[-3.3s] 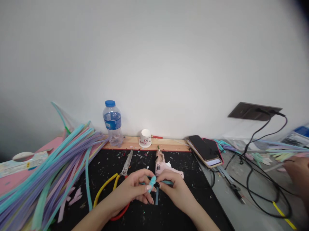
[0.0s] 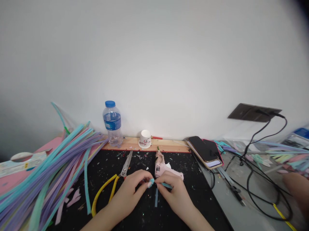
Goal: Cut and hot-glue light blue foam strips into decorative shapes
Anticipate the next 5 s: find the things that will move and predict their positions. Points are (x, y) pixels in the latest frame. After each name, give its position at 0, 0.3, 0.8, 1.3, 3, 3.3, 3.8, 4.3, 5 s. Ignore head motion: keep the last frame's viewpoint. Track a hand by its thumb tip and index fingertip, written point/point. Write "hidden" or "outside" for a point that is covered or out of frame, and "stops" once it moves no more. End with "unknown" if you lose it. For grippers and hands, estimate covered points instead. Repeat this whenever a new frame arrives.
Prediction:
small folded light blue strip ornament: (151, 182) (151, 183) (152, 183) (153, 180) (123, 149) (123, 150) (108, 143) (120, 153) (128, 162)
scissors with yellow and red handles: (121, 176) (121, 176) (121, 176) (121, 176) (124, 175) (120, 180) (133, 181) (135, 182) (139, 184)
left hand: (150, 183)/(155, 183) (149, 183)/(154, 185) (151, 183)/(155, 182) (152, 184)/(156, 180) (124, 154)/(122, 147) (124, 153)/(121, 146) (110, 146)/(106, 141) (120, 156)/(118, 150) (129, 165)/(127, 156)
right hand: (158, 184)/(151, 185) (158, 183)/(153, 186) (159, 182)/(156, 187) (158, 182)/(155, 185) (120, 184)/(118, 178) (127, 189)/(125, 179) (138, 199)/(138, 195) unknown

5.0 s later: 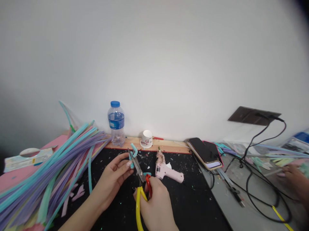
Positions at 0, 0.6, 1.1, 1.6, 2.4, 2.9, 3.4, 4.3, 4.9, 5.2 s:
small folded light blue strip ornament: (131, 159) (131, 160) (131, 160) (132, 161) (126, 153) (134, 163) (139, 168) (138, 166) (137, 166) (139, 163)
scissors with yellow and red handles: (141, 180) (142, 181) (142, 181) (142, 184) (128, 183) (125, 181) stops
pink hot glue gun: (165, 170) (165, 170) (165, 170) (165, 170) (165, 170) (165, 170) (164, 169) (164, 168) (165, 170) (171, 165)
left hand: (132, 162)/(130, 154) (132, 162)/(127, 156) (132, 162)/(127, 158) (133, 164)/(127, 160) (124, 156)/(122, 151) (131, 165)/(130, 161) (137, 167)/(140, 168) (132, 168)/(139, 171) (133, 171)/(139, 171) (137, 171)/(142, 170)
right hand: (142, 192)/(145, 194) (143, 192)/(146, 195) (141, 191)/(145, 196) (139, 190)/(142, 200) (135, 199)/(131, 192) (156, 189)/(151, 199) (177, 168)/(176, 177) (177, 171)/(179, 181) (176, 178)/(172, 168) (182, 171)/(178, 164)

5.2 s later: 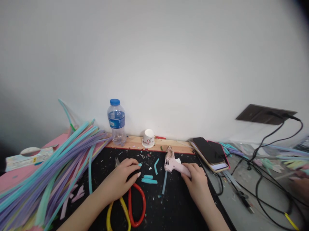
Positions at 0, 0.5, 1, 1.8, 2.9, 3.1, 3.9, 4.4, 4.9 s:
small folded light blue strip ornament: (140, 165) (138, 168) (137, 167) (139, 164) (137, 166) (137, 166) (137, 166) (143, 167) (148, 167)
long light blue fuzzy strip: hidden hidden hidden hidden hidden hidden (144, 189) (191, 188) (194, 190)
left hand: (138, 173)/(143, 171) (133, 167)/(136, 172) (131, 168)/(136, 171) (130, 159)/(127, 163) (101, 153)/(99, 147) unknown
right hand: (185, 173)/(181, 165) (184, 168)/(180, 164) (140, 170)/(138, 169) (146, 167)/(141, 164) (157, 152)/(152, 153) (157, 151)/(153, 153) (142, 170)/(135, 168) (176, 161)/(167, 156) (176, 164)/(175, 172)

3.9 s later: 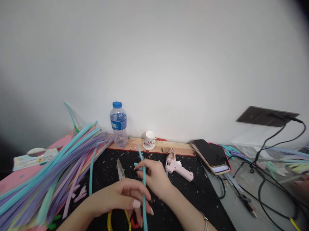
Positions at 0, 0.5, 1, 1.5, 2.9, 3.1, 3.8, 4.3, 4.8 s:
small folded light blue strip ornament: (137, 166) (142, 167) (148, 168) (149, 172) (148, 172) (147, 172) (150, 174) (148, 171) (152, 173)
long light blue fuzzy strip: (144, 189) (191, 189) (194, 191) (173, 197) (165, 176) (161, 178) (169, 182) (171, 182) (161, 203)
left hand: (142, 201)/(148, 198) (147, 177)/(151, 177) (150, 167)/(149, 164) (150, 173)/(150, 168) (148, 171)/(147, 174) (149, 173)/(148, 172) (150, 176)/(154, 173) (147, 172)/(151, 169) (150, 176)/(154, 176)
right hand: (143, 171)/(136, 169) (176, 162)/(168, 157) (176, 166)/(175, 173) (168, 178)/(161, 172) (167, 179)/(162, 169) (164, 179)/(159, 175) (163, 179)/(157, 182) (164, 178)/(159, 179) (178, 174)/(175, 158)

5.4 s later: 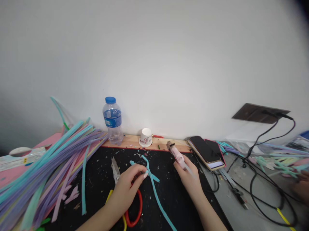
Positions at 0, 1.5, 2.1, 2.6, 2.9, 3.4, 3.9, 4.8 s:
pink hot glue gun: (178, 157) (172, 170) (170, 171) (169, 171) (170, 171) (170, 171) (171, 162) (171, 170)
left hand: (145, 174)/(148, 177) (143, 170)/(142, 166) (145, 170)/(137, 167) stops
right hand: (176, 161)/(175, 156) (165, 177)/(163, 177) (164, 179)/(167, 181) (164, 179)/(168, 181) (165, 178)/(168, 181) (165, 178)/(169, 181) (172, 167)/(170, 165) (165, 177)/(163, 176)

